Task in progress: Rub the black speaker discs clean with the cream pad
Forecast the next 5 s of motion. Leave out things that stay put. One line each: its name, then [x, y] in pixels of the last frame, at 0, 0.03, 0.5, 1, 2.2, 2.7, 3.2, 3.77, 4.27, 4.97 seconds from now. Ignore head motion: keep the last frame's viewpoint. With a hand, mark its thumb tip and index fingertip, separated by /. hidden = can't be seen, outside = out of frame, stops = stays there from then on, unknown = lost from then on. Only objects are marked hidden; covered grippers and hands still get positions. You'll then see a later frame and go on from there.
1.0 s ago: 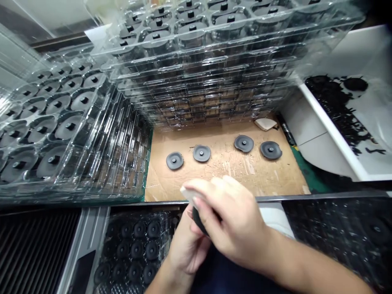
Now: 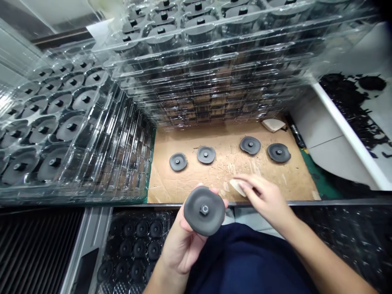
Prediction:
black speaker disc: [204, 211] [205, 211] [208, 207] [207, 203] [230, 223] [228, 227] [220, 229] [210, 206] [208, 216] [208, 222]
cream wedge-shaped pad: [238, 187] [241, 183] [200, 204] [231, 187] [212, 194] [240, 182] [198, 209] [249, 189] [202, 231] hidden
left hand: [192, 216]/[201, 189] [193, 217]/[202, 189] [198, 209]/[202, 186] [198, 206]/[206, 181] [231, 214]/[238, 200] [218, 230]/[235, 200] [214, 226]/[223, 196] [201, 217]/[206, 184] [206, 222]/[208, 190] [187, 231]/[208, 196]
right hand: [242, 188]/[232, 182] [243, 187]/[233, 180] [229, 198]/[206, 197] [231, 187]/[220, 179] [232, 194]/[214, 203] [244, 186]/[232, 178] [227, 210]/[203, 214] [241, 196]/[228, 179] [221, 232]/[202, 227] [230, 211]/[220, 208]

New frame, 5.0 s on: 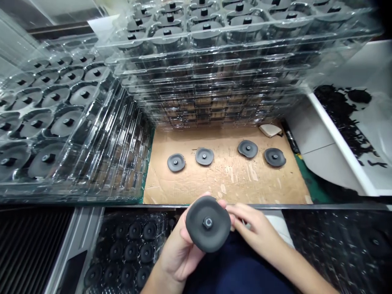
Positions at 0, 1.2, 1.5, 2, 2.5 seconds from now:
black speaker disc: [208, 223] [206, 214] [188, 212] [196, 214] [217, 219]
cream wedge-shaped pad: hidden [201, 225] [232, 200] [221, 186] [220, 184]
left hand: [188, 232]/[208, 197] [196, 227]/[196, 190] [180, 220]/[178, 190] [193, 231]/[175, 188] [230, 239]/[190, 194]
right hand: [228, 213]/[218, 210] [232, 240]/[211, 220] [236, 197]/[225, 192] [228, 197]/[218, 188] [235, 222]/[226, 212]

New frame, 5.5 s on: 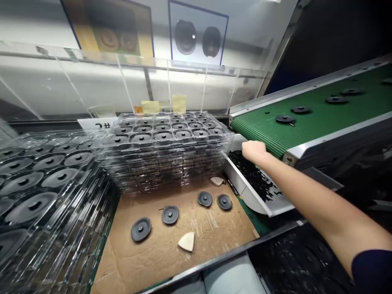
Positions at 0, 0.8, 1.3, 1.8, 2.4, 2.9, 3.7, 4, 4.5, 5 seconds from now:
black speaker disc: hidden [252, 170] [255, 284] [202, 266] [158, 242] [163, 239] [166, 249] [170, 249] [172, 238] [173, 239]
cream wedge-shaped pad: [187, 241] [187, 241] [187, 241] [187, 241] [187, 241] [176, 246] [185, 236] [187, 242] [187, 229] [190, 230]
right hand: [238, 150]/[241, 146] [249, 167]/[244, 163] [253, 253]/[231, 245] [202, 247]/[188, 248] [188, 248]/[184, 235] [179, 247]/[169, 241] [188, 238]/[177, 240] [190, 244]/[178, 243] [191, 245]/[180, 239] [190, 249]/[180, 243]

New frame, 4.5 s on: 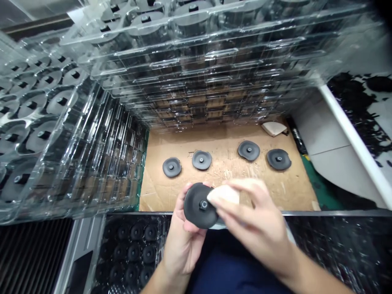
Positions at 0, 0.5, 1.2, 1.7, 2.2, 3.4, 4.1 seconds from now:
black speaker disc: [202, 205] [203, 204] [204, 208] [199, 195] [207, 213] [232, 260] [204, 200]
cream wedge-shaped pad: [224, 197] [228, 199] [214, 197] [243, 225] [215, 239] hidden [231, 174]
left hand: [195, 220]/[189, 187] [203, 216]/[187, 188] [206, 215]/[191, 189] [188, 197]/[190, 179] [211, 215]/[210, 192] [232, 235]/[238, 230] [194, 203]/[203, 190]
right hand: [227, 215]/[213, 207] [226, 220]/[212, 211] [220, 220]/[205, 210] [245, 208]/[232, 217] [216, 229]/[198, 229] [226, 232]/[205, 240] [230, 181]/[224, 172]

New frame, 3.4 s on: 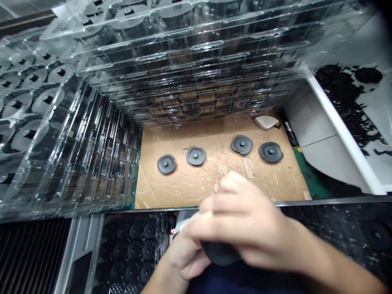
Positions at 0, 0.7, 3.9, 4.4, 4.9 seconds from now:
black speaker disc: [220, 247] [196, 194] [202, 210] [197, 204] [186, 196]
cream wedge-shaped pad: hidden [225, 169] [194, 186] [202, 182] [219, 196]
left hand: [221, 224]/[228, 220] [186, 197]/[195, 185] [199, 219]/[205, 187] [196, 218]/[194, 183] [173, 209]/[181, 178]
right hand: [212, 220]/[193, 229] [223, 176]/[218, 167] [209, 196]/[187, 192] [205, 187]/[186, 182] [223, 193]/[215, 189]

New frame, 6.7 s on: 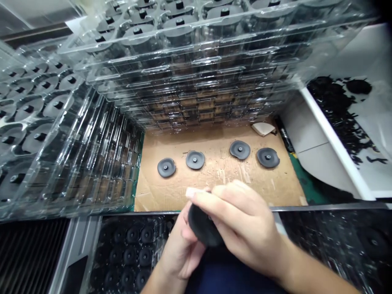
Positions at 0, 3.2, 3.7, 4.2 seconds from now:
black speaker disc: [206, 223] [212, 231] [203, 224] [202, 213]
cream wedge-shaped pad: [194, 194] [216, 214] [187, 206] [242, 212]
left hand: [188, 226]/[205, 190] [198, 230]/[222, 206] [194, 228]/[205, 193] [199, 230]/[196, 192]
right hand: [224, 208]/[204, 200] [225, 214]/[203, 221] [216, 223]/[193, 216] [239, 216]/[224, 197]

